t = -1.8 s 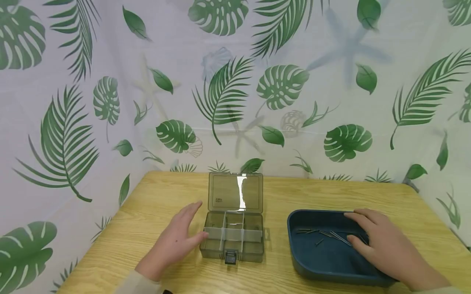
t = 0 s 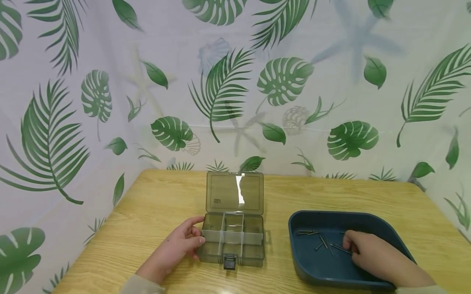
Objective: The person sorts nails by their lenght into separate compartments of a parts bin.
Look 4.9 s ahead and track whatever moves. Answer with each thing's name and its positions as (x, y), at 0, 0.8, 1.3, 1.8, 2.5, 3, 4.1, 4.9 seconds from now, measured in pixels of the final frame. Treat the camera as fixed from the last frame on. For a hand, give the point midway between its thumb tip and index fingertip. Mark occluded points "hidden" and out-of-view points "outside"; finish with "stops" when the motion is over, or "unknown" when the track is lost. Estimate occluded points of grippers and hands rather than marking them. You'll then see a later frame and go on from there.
long steel nail: (341, 248) (327, 236) (284, 230) (257, 234) (251, 252) stops
right hand: (348, 241) (325, 229) (288, 232) (262, 229) (276, 222) (311, 222) (328, 236) (332, 240)

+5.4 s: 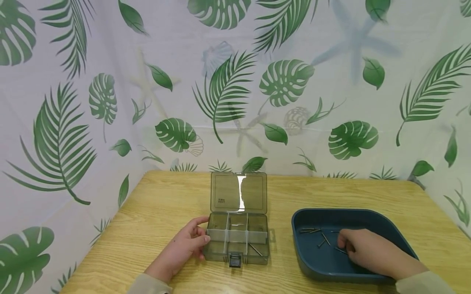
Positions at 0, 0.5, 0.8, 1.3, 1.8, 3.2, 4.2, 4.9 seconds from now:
long steel nail: (340, 250) (330, 234) (315, 233) (277, 232) (260, 232) (257, 254) stops
long steel nail: (368, 259) (368, 259) (368, 259) (368, 259) (368, 259) (368, 259) hidden (356, 254)
right hand: (341, 240) (328, 229) (312, 228) (280, 228) (263, 229) (326, 222) (363, 249) (356, 243)

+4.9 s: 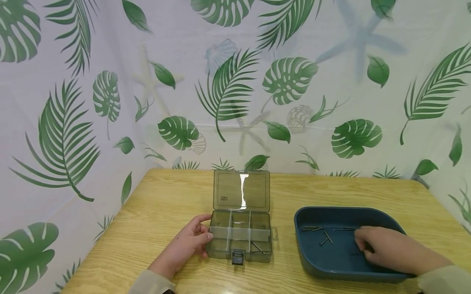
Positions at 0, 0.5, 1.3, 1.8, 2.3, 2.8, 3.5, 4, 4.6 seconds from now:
long steel nail: (359, 252) (350, 241) (305, 226) (274, 229) (263, 230) (257, 249) stops
right hand: (359, 242) (344, 233) (306, 221) (279, 224) (268, 224) (279, 220) (303, 216) (332, 219) (347, 223)

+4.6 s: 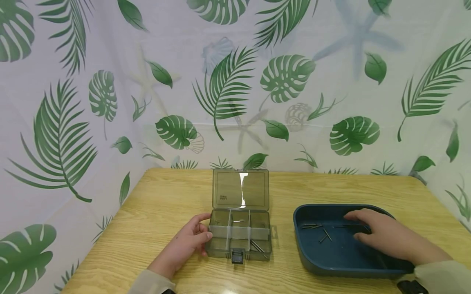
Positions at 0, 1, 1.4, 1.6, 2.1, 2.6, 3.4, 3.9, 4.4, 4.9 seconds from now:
long steel nail: (350, 226) (347, 230) (346, 231) (347, 234) (350, 233) (346, 239) (301, 224) (272, 228) (261, 230) (259, 250)
right hand: (345, 221) (341, 229) (344, 233) (345, 233) (348, 229) (346, 230) (301, 218) (277, 221) (264, 222) (268, 221)

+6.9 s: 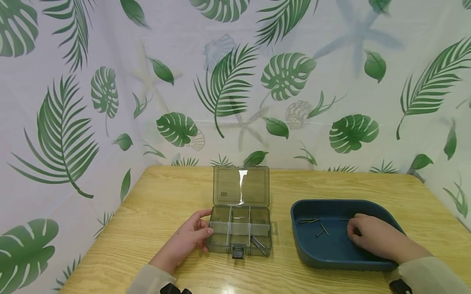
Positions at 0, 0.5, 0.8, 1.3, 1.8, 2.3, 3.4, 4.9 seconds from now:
steel nail: (355, 233) (342, 232) (325, 226) (302, 222) (281, 220) (269, 214) (258, 225) (258, 225)
right hand: (346, 229) (337, 228) (323, 220) (302, 215) (283, 213) (272, 210) (280, 206) (345, 220)

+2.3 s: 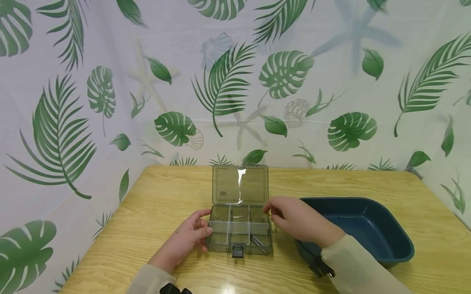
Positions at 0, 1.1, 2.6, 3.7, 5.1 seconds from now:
steel nail: (268, 213) (257, 224) stops
steel nail: (344, 217) (344, 217) hidden (346, 237) (285, 214)
right hand: (271, 209) (279, 205) (344, 218) (346, 229) (287, 209)

